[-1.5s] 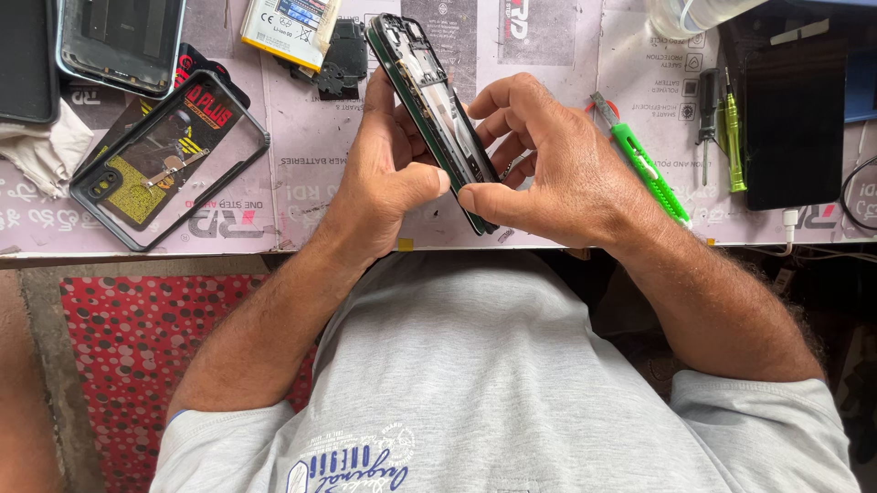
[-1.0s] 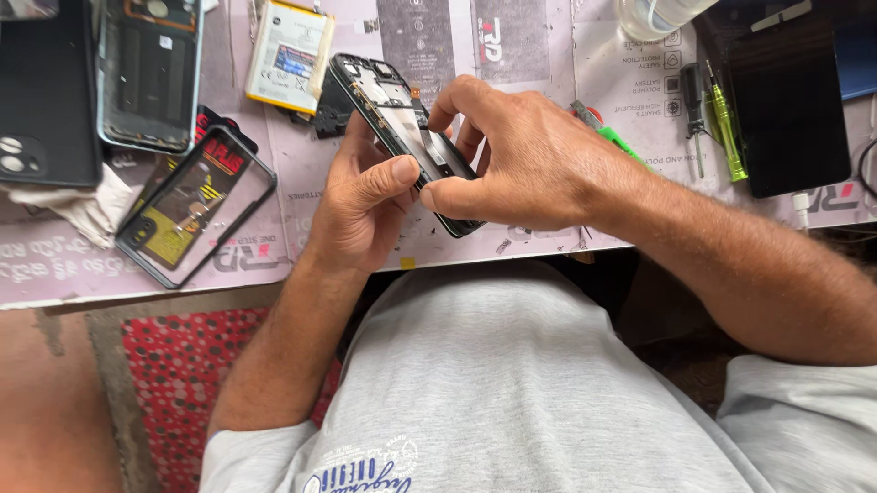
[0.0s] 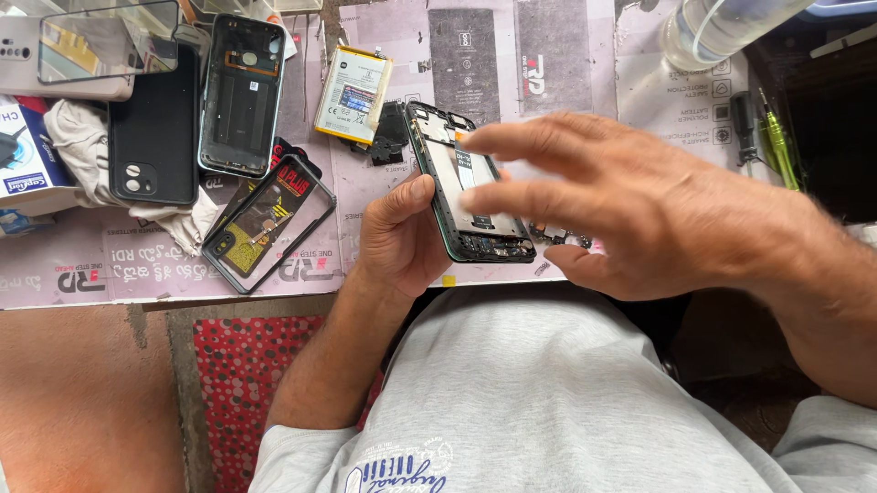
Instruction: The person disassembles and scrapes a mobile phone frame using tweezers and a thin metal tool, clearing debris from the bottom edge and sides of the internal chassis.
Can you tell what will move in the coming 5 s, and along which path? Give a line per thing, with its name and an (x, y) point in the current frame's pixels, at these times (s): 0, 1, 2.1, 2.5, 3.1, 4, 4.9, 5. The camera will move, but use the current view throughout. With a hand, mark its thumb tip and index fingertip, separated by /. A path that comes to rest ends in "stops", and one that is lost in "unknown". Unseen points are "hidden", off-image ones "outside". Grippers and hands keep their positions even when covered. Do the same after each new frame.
black phone chassis frame: (466, 182) (461, 206) (489, 213) (475, 214) (459, 219) (467, 229) (462, 204) (458, 201)
left hand: (421, 182)/(468, 160) (402, 151)/(488, 142) (453, 220)/(408, 225) (453, 233)/(413, 237) (441, 239)/(394, 217) (440, 232)/(406, 232) (415, 217)/(414, 129) (412, 218)/(413, 130)
right hand: (550, 249)/(467, 200) (481, 241)/(390, 169) (483, 244)/(414, 147) (484, 262)/(408, 156) (485, 273)/(393, 173) (481, 276)/(401, 172) (439, 221)/(433, 128) (433, 223)/(435, 126)

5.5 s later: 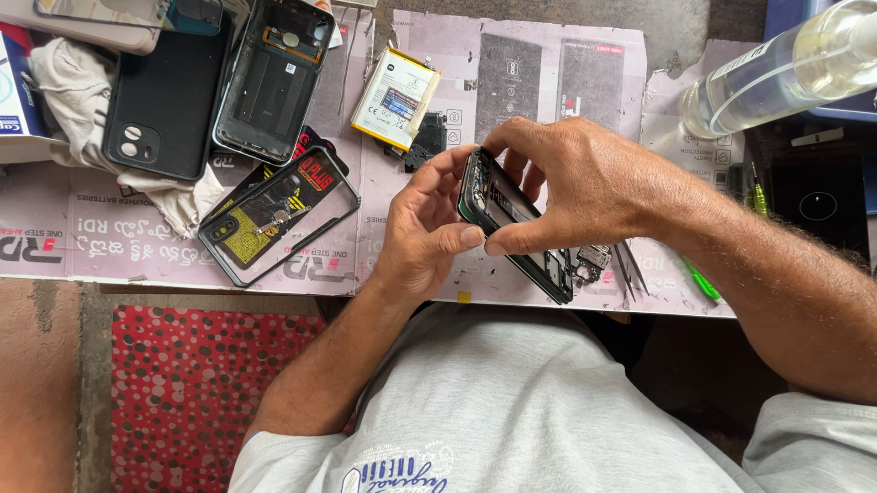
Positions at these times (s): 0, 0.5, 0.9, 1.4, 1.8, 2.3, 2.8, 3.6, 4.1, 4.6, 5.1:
black phone chassis frame: (514, 222) (510, 214) (512, 211) (511, 217) (536, 263) (541, 285) (528, 266) (513, 241) (512, 231) (533, 213) (544, 196)
display panel with green film: (473, 222) (470, 218) (467, 214) (469, 227) (520, 264) (528, 285) (505, 274) (484, 263) (493, 259) (517, 204) (535, 198)
left hand: (479, 237)/(476, 152) (476, 239)/(470, 144) (478, 242)/(472, 147) (482, 254)/(474, 150) (521, 315)/(501, 206) (520, 323)/(519, 231) (514, 314)/(489, 217) (506, 301)/(454, 227) (506, 297)/(460, 248) (544, 321)/(560, 326) (518, 287)/(468, 173)
right hand: (498, 246)/(494, 150) (501, 245)/(493, 141) (501, 246)/(498, 141) (515, 247)/(499, 143) (548, 305)/(535, 193) (537, 311)/(530, 217) (539, 336)/(546, 202) (585, 266)/(542, 276) (568, 238)/(514, 239) (557, 256)/(518, 213) (552, 247)/(538, 170)

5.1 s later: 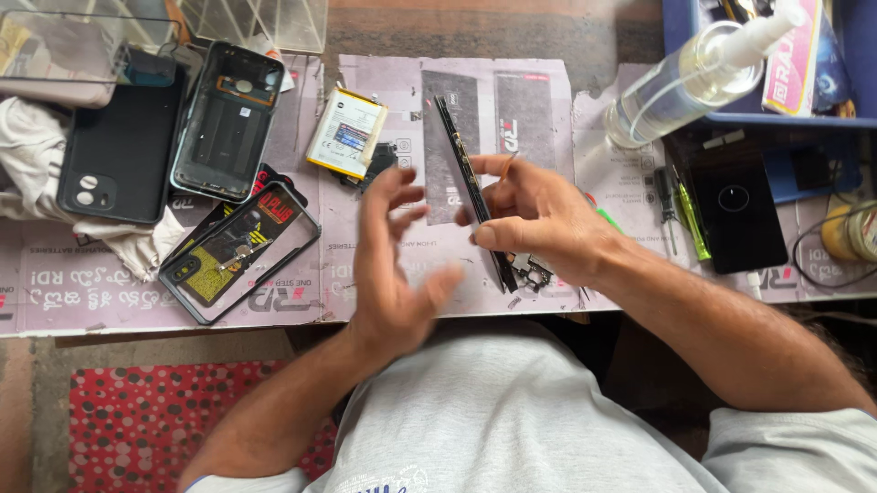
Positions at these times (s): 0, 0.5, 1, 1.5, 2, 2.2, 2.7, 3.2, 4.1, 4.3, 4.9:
black phone chassis frame: (476, 192) (442, 195) (439, 186) (444, 188) (447, 185) (450, 177) (443, 178) (442, 174) (430, 188) (423, 187) (414, 187)
display panel with green film: (467, 194) (419, 204) (422, 197) (424, 201) (416, 190) (414, 183) (425, 187) (429, 181) hidden hidden hidden
left hand: (454, 270)/(400, 173) (434, 238)/(429, 173) (442, 247)/(426, 162) (447, 251)/(431, 166) (442, 246)/(421, 157) (443, 241)/(419, 160) (443, 227)/(424, 162) (444, 222)/(430, 160) (422, 235)/(436, 165) (407, 224)/(431, 157) (395, 217)/(428, 156)
right hand: (485, 235)/(470, 171) (463, 281)/(463, 164) (467, 281)/(467, 170) (471, 282)/(480, 171) (473, 280)/(482, 166) (470, 273)/(485, 159) (465, 259)/(474, 166) (466, 260)/(477, 167) (459, 303)/(504, 193) (458, 289)/(508, 219) (456, 288)/(480, 243)

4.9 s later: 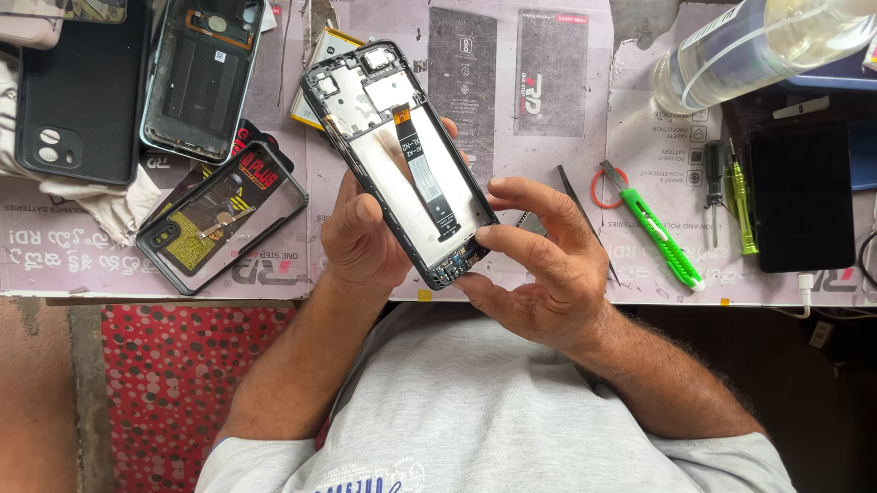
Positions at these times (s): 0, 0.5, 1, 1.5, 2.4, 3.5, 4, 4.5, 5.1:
black phone chassis frame: (400, 164) (392, 152) (410, 145) (410, 144) (415, 142) (417, 144) (419, 147) (419, 146) (421, 156)
left hand: (371, 203)/(423, 123) (379, 199)/(415, 117) (402, 209)/(411, 127) (409, 211)/(413, 109) (410, 208)/(411, 121) (421, 208)/(420, 106) (422, 206)/(424, 102) (425, 207)/(426, 104) (416, 213)/(429, 116)
right hand: (449, 281)/(475, 233) (441, 282)/(476, 214) (459, 269)/(518, 181) (468, 271)/(521, 176) (473, 262)/(511, 203) (475, 264)/(520, 197) (475, 264)/(522, 194) (476, 269)/(528, 193) (465, 277)/(507, 184)

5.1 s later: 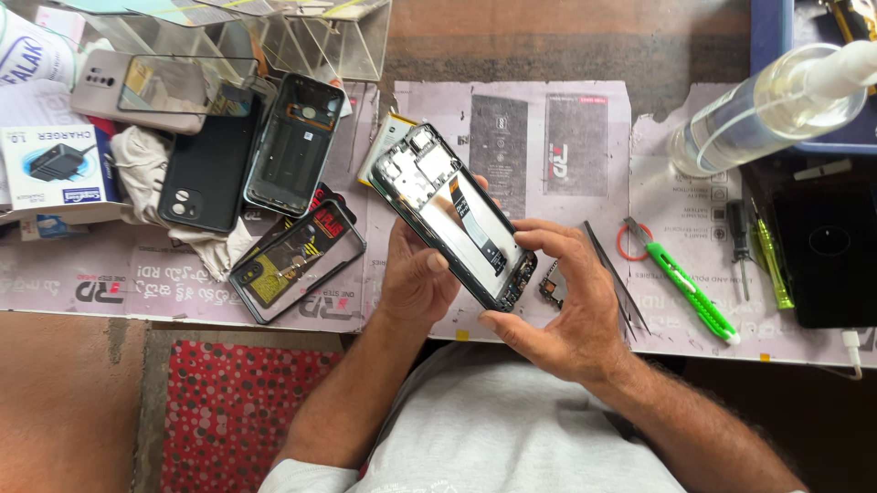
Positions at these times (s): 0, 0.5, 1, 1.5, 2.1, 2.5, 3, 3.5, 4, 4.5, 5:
black phone chassis frame: (454, 216) (488, 191) (464, 195) (459, 193) (457, 195) (457, 194) (460, 190) (492, 179) (730, 140) (606, 136) (587, 133)
display panel with green film: hidden (450, 208) (426, 209) (424, 213) (419, 210) (419, 209) (419, 209) (438, 205) (436, 204) (450, 221) (380, 228)
left hand: (448, 260)/(462, 186) (460, 242)/(448, 183) (465, 259)/(451, 188) (465, 251)/(455, 196) (459, 245)/(453, 197) (459, 248)/(452, 193) (457, 246)/(448, 194) (453, 239)/(446, 183) (423, 215)/(449, 173) (400, 215)/(481, 175) (366, 220)/(382, 208)
right hand: (489, 317)/(523, 239) (519, 306)/(551, 230) (494, 299)/(548, 246) (494, 298)/(534, 248) (495, 301)/(541, 243) (496, 300)/(545, 241) (499, 299)/(546, 242) (530, 292)/(576, 229) (704, 305)/(711, 192) (666, 275)/(626, 200) (657, 240)/(593, 200)

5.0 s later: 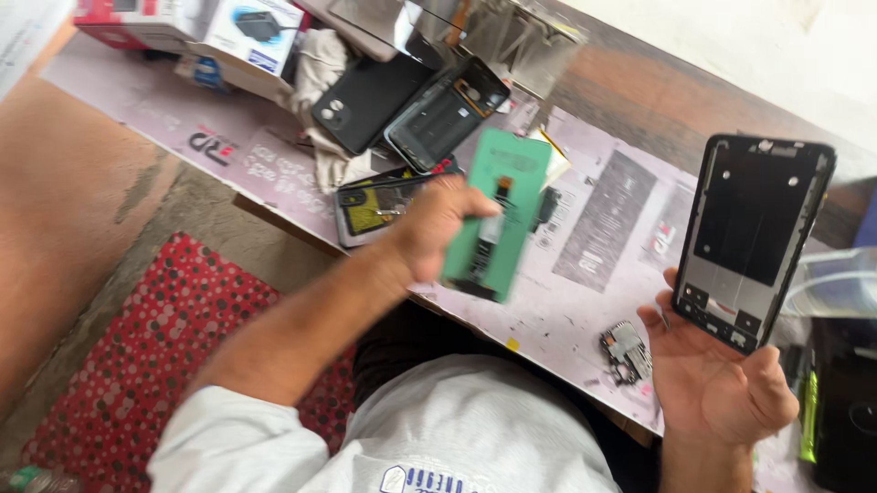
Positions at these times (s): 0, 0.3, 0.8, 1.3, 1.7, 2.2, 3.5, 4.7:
black phone chassis frame: (751, 240) (685, 250) (674, 236) (645, 226) (656, 225) (636, 235) (599, 247) (601, 242)
display panel with green film: (496, 215) (393, 144) hidden hidden hidden hidden hidden hidden
small phone motherboard: (626, 352) (626, 352) (626, 352) hidden hidden hidden (639, 361) (665, 248)
metal tweezers: (689, 396) (689, 396) (689, 396) (689, 396) (689, 396) (689, 396) (653, 375) (705, 346)
black and pink ACTIVE card: hidden hidden hidden (462, 172) (473, 177) (429, 189) stops
left hand: (492, 202)/(506, 200) (402, 149)/(403, 132) (408, 144)/(407, 139) (443, 194)/(438, 169) (481, 213)/(483, 168) (628, 255)/(632, 255) (591, 236)/(629, 234) (596, 241)/(625, 238)
right hand: (769, 354)/(717, 294) (730, 354)/(676, 295) (723, 341)/(671, 289) (714, 317)/(644, 276) (716, 312)/(642, 274) (691, 315)/(627, 290) (622, 389)/(656, 360) (677, 334)/(653, 330)

